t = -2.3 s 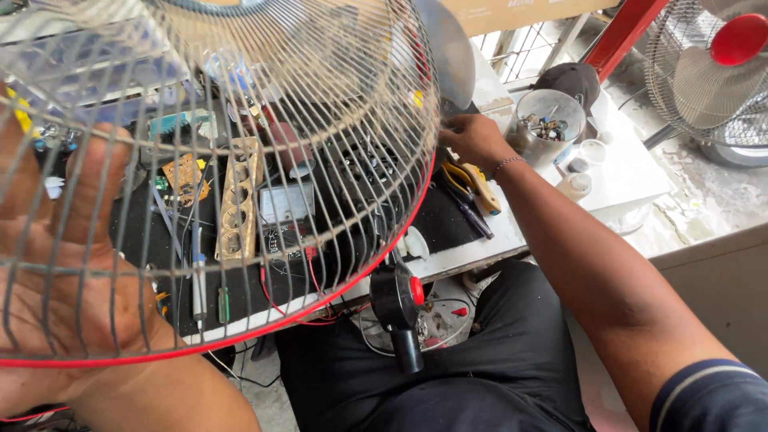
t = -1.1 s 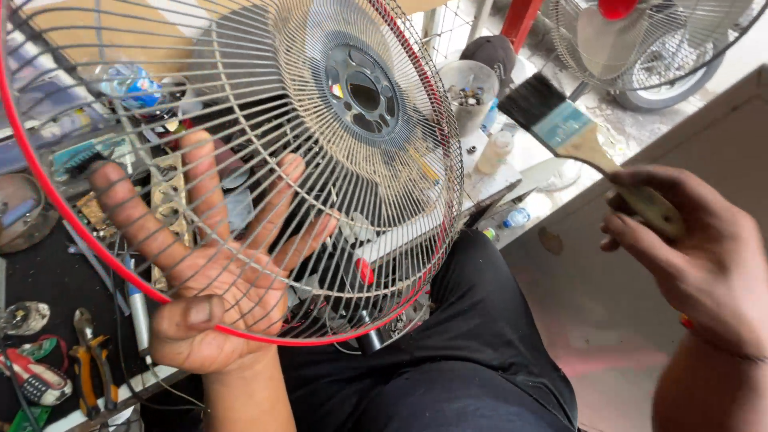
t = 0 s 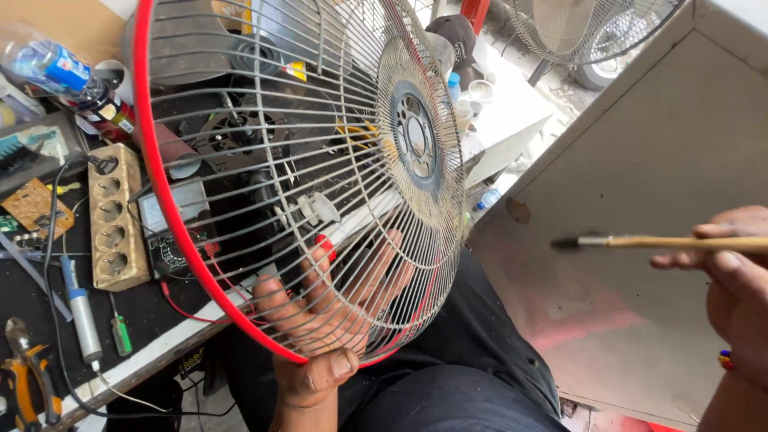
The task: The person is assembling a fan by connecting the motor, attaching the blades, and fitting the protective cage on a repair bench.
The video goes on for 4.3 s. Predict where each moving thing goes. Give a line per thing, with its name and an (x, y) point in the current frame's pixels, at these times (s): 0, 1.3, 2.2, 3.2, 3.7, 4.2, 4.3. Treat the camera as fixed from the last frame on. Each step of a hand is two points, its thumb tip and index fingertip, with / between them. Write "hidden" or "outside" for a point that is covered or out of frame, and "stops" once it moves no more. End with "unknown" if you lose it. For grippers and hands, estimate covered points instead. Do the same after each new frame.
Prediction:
wooden-handled paintbrush: (666, 242) (572, 130) (569, 129) (542, 192) (531, 206) (563, 190) (546, 190)
left hand: (347, 351)/(292, 278) (376, 363)/(314, 311) (365, 353)/(300, 295) (365, 358)/(302, 301) (367, 359)/(302, 306) (368, 359)/(307, 307) (369, 358)/(308, 308)
right hand: (722, 254)/(709, 231) (589, 153)/(595, 119) (577, 164)/(563, 148) (535, 177)/(531, 191) (528, 191)/(526, 198) (543, 182)/(549, 176) (530, 184)/(536, 175)

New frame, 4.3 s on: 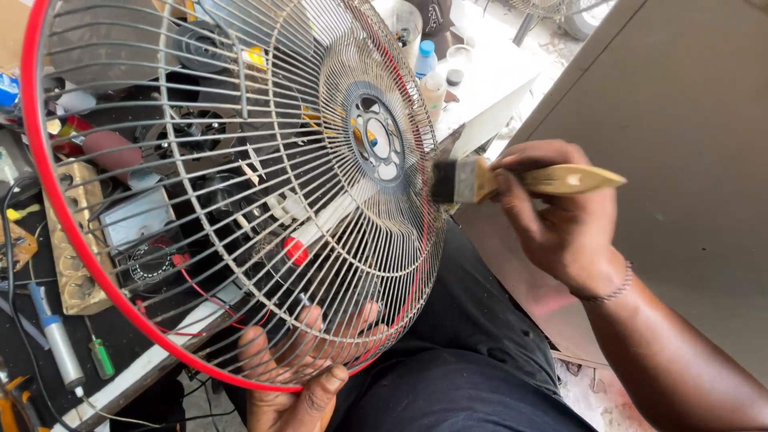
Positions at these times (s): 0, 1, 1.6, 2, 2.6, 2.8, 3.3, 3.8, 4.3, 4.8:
red-rimmed wire fan cage: (264, 168) (269, 166) (275, 172) (241, 169) (184, 179) (189, 167) (159, 162) (178, 125) (173, 110) (161, 103)
wooden-handled paintbrush: (522, 180) (534, 73) (504, 103) (512, 167) (480, 141) (478, 147) (495, 154) (466, 149) (459, 130) (443, 116)
left hand: (343, 378)/(267, 337) (338, 381)/(260, 341) (337, 377)/(253, 334) (309, 383)/(187, 327) (52, 382)/(209, 336) (75, 377)/(207, 317) (168, 375)/outside (219, 340)/(55, 284) (196, 298)/(53, 244) (144, 295)/outside
right hand: (504, 175)/(510, 164) (507, 66)/(511, 61) (489, 97)/(491, 105) (501, 156)/(505, 156) (460, 138)/(466, 139) (464, 131)/(471, 132) (488, 135)/(492, 147) (424, 159)/(421, 135) (425, 134)/(420, 126) (418, 111)/(414, 115)

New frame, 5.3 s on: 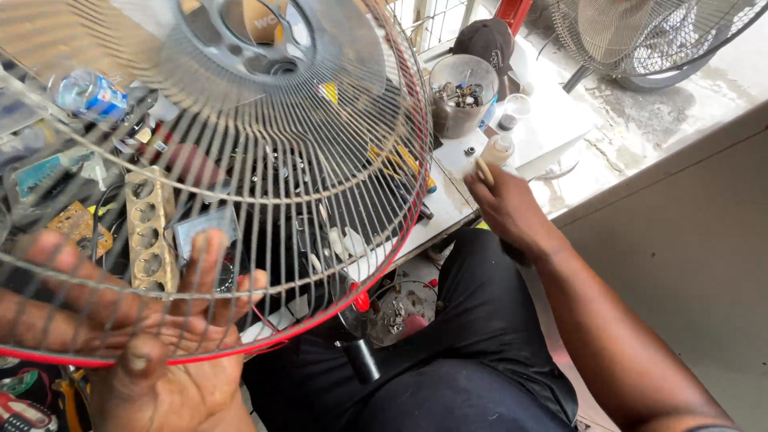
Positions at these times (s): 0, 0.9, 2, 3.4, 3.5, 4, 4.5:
red-rimmed wire fan cage: (216, 132) (113, 137) outside (260, 168) (262, 173) (268, 190) (266, 193)
wooden-handled paintbrush: (494, 192) (410, 163) stops
left hand: (172, 338)/(55, 259) outside outside (39, 201)/(99, 178) (44, 202)/(105, 183) (48, 205)/(121, 188) (29, 202)/(125, 186)
right hand: (467, 179)/(487, 195) (422, 167)/(453, 51) outside (426, 188)/(401, 163) (424, 187)/(400, 173) (420, 194)/(391, 179) (418, 199)/(391, 185)

